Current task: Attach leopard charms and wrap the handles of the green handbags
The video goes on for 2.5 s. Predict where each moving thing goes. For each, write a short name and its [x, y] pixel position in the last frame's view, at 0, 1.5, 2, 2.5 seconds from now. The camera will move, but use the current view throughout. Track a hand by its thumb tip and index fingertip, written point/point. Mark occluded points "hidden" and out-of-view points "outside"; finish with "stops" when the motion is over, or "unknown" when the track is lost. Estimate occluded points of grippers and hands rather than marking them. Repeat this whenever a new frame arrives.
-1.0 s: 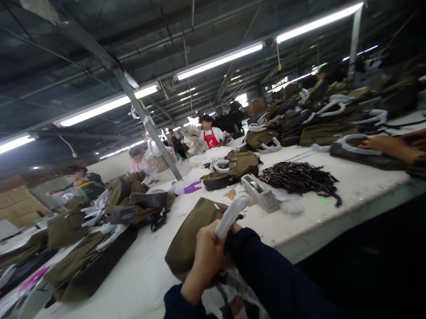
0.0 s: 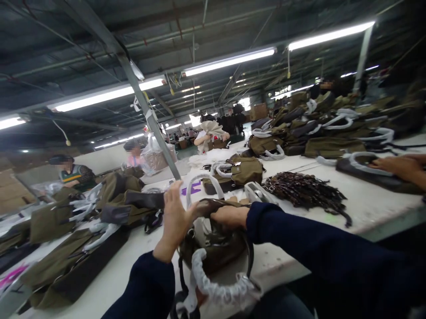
olive green handbag with white-wrapped handles: [214, 241] [236, 236] [240, 237] [235, 244]
right hand: [225, 229]/[217, 227] [243, 213]/[240, 213] unknown

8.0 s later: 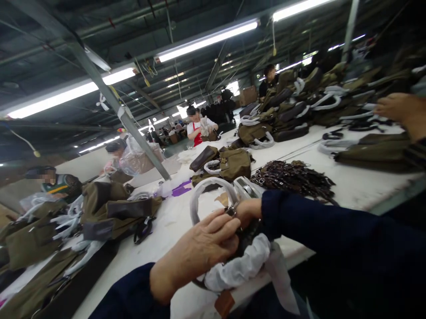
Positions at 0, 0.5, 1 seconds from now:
left hand: [228, 246]/[242, 243] [231, 242]/[236, 224] [234, 240]/[240, 236]

